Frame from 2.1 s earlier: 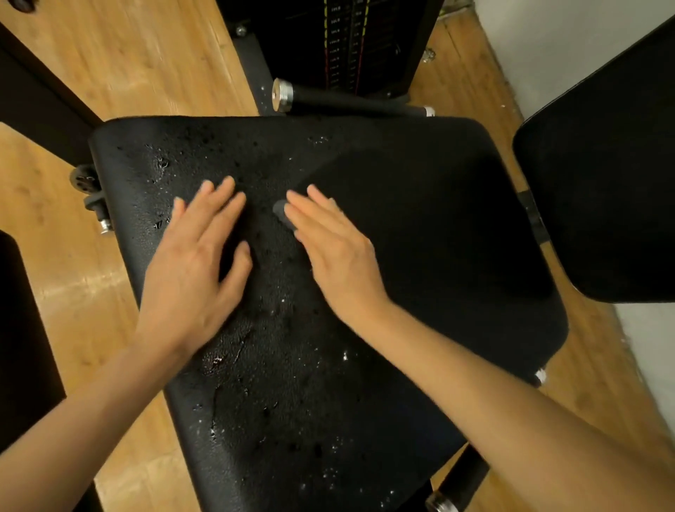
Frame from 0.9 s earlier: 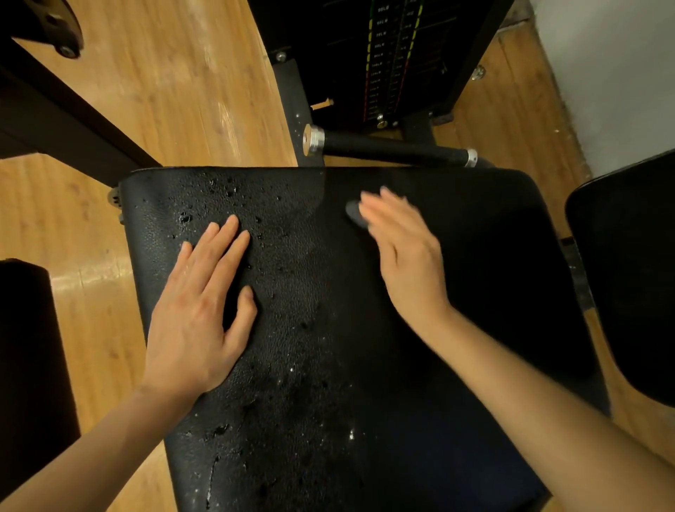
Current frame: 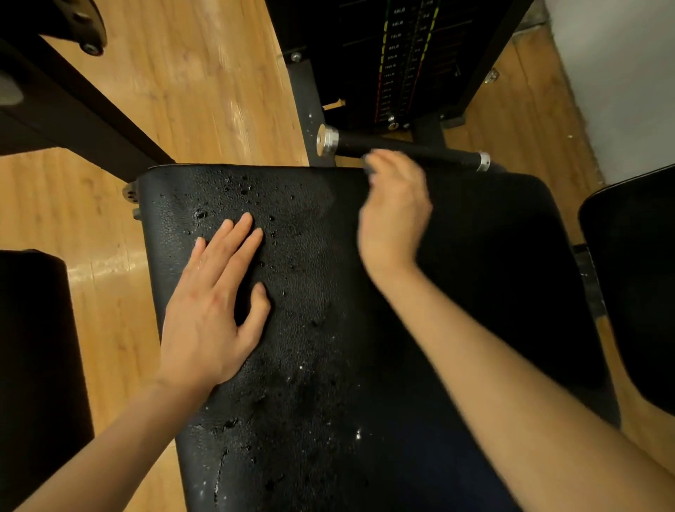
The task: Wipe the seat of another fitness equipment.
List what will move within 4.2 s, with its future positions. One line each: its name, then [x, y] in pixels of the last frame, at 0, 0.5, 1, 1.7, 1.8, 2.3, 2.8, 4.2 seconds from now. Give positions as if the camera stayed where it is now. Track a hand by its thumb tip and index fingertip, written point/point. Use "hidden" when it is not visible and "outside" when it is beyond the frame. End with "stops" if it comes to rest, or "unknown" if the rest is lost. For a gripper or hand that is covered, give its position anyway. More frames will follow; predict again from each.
small gray cleaning cloth: [368, 166] [264, 176] [252, 196] [321, 222] [211, 261] [249, 291] [256, 261] [256, 415]
left hand: [260, 280]/[257, 227] [259, 278]/[254, 225] [248, 277]/[234, 220] [218, 322]/[192, 269] [218, 322]/[193, 269] [217, 320]/[192, 269] [214, 320]/[188, 268] [228, 447]/[207, 391]
right hand: [380, 187]/[370, 162] [288, 191]/[273, 166] [279, 218]/[258, 190] [333, 248]/[327, 215] [241, 275]/[221, 247] [292, 310]/[265, 280] [282, 284]/[270, 250] [275, 447]/[270, 407]

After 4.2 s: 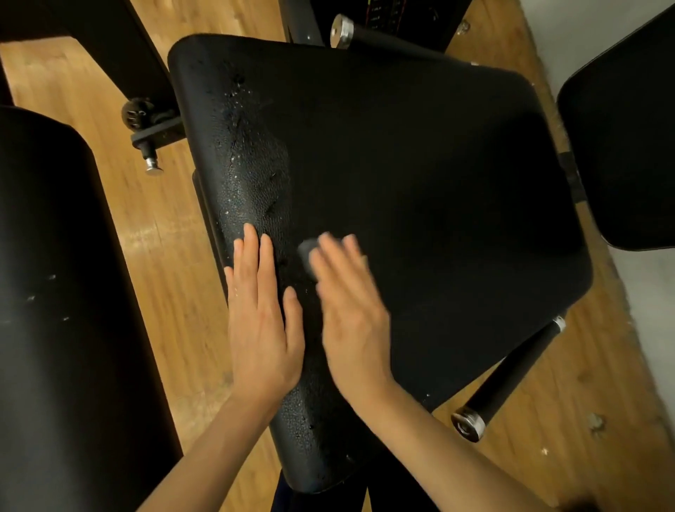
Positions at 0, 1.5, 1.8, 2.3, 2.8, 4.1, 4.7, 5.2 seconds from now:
small gray cleaning cloth: [307, 253] [385, 266] [358, 230] [315, 280] [416, 315] [347, 378] [299, 296] [298, 296]
left hand: [283, 285]/[261, 235] [282, 284]/[259, 236] [295, 350]/[263, 307] [293, 353]/[265, 311] [290, 351]/[262, 310] [287, 356]/[260, 312] [287, 357]/[263, 312] [263, 433]/[224, 402]
right hand: [326, 279]/[319, 247] [398, 295]/[396, 262] [379, 249]/[371, 223] [341, 301]/[326, 276] [427, 335]/[422, 308] [365, 403]/[361, 369] [326, 312]/[312, 282] [318, 323]/[296, 290]

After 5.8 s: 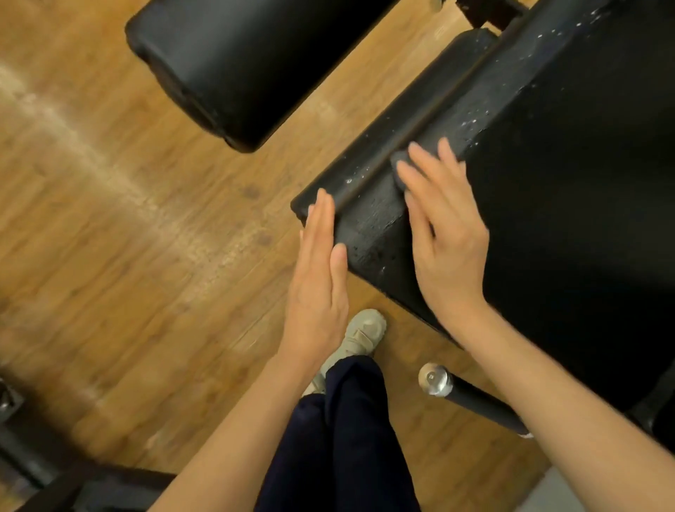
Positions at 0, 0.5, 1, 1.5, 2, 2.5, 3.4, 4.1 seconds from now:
small gray cleaning cloth: [399, 166] [390, 266] [355, 261] [325, 227] [327, 206] [348, 168] [411, 119] [432, 96]
left hand: [338, 242]/[324, 199] [338, 244]/[308, 208] [315, 258]/[299, 226] [327, 247]/[298, 235] [329, 248]/[297, 232] [344, 202]/[333, 180] [368, 186]/[355, 173] [365, 186]/[356, 172]
right hand: [410, 199]/[405, 171] [409, 291]/[390, 262] [383, 280]/[355, 256] [289, 223]/[294, 225] [305, 201]/[314, 208] [336, 160]/[345, 174] [361, 107]/[410, 124] [407, 82]/[415, 95]

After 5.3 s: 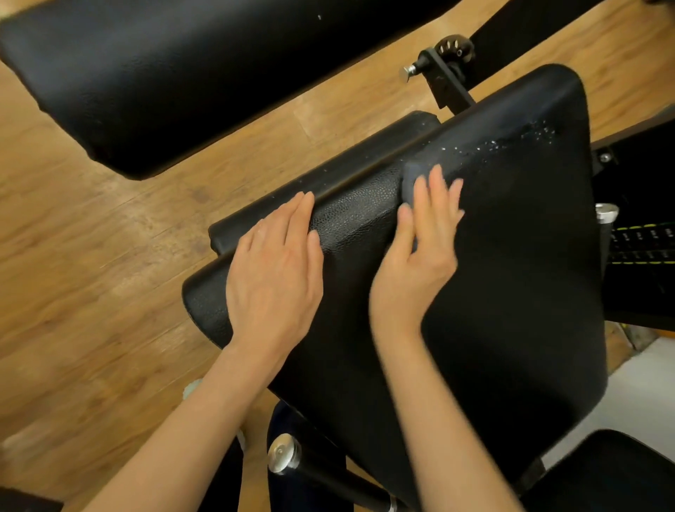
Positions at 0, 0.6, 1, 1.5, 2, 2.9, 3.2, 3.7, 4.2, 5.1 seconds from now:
small gray cleaning cloth: [412, 182] [368, 166] [397, 145] [427, 129] [443, 186] [425, 132] [434, 121] [502, 131] [545, 86] [501, 84]
left hand: [309, 232]/[301, 197] [347, 209]/[327, 175] [345, 208]/[328, 174] [345, 209]/[329, 175] [346, 208]/[332, 176] [418, 182]/[391, 146] stops
right hand: [400, 217]/[418, 188] [385, 168]/[373, 157] [384, 126]/[395, 134] [432, 113]/[426, 119] [445, 214]/[447, 183] [412, 118]/[409, 127] [440, 91]/[441, 106] [505, 149]/[511, 122] [543, 100]/[549, 81] [487, 71]/[476, 75]

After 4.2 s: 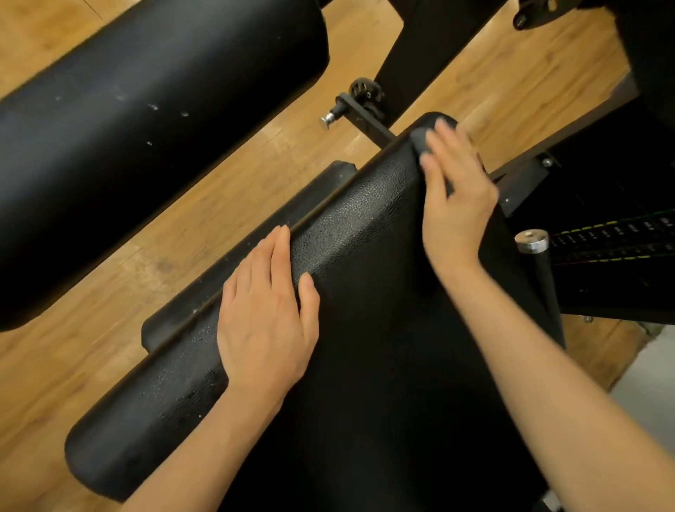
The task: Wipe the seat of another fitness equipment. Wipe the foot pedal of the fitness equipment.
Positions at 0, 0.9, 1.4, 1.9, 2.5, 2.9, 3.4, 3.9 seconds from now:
small gray cleaning cloth: [421, 143] [378, 147] [287, 207] [271, 286] [83, 449] outside outside outside
left hand: [300, 273]/[276, 230] [302, 271]/[278, 231] [191, 332]/[176, 277] [96, 435]/[87, 380] outside outside outside outside
right hand: [421, 158]/[426, 135] [358, 140]/[354, 140] [302, 200]/[290, 186] [268, 308]/[278, 275] [75, 501]/[78, 430] outside outside outside

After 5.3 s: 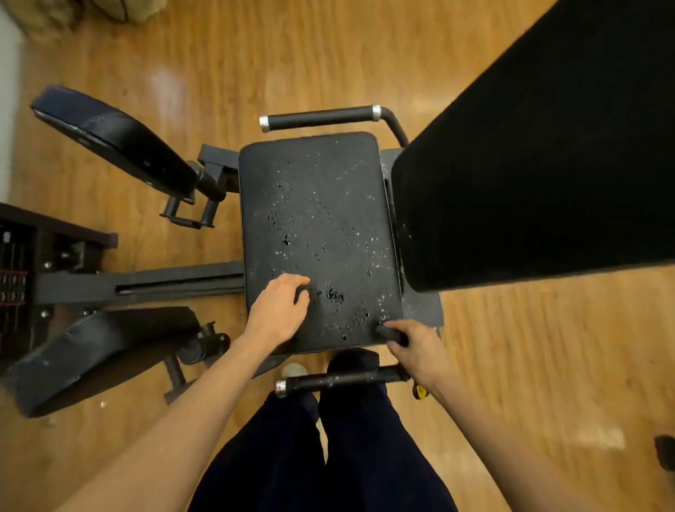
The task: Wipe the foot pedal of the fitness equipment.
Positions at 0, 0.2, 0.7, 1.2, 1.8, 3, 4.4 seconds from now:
small gray cleaning cloth: [390, 334] [369, 274] [366, 174] [354, 133] [357, 155] [345, 136] [287, 144]
left hand: [303, 290]/[307, 278] [297, 258]/[299, 243] [293, 201]/[285, 177] stops
right hand: [391, 343]/[383, 327] [365, 282]/[358, 264] [362, 173]/[368, 157] [352, 136]/[357, 123] [357, 165]/[360, 148] [349, 144]/[351, 130] [295, 147]/[289, 137]

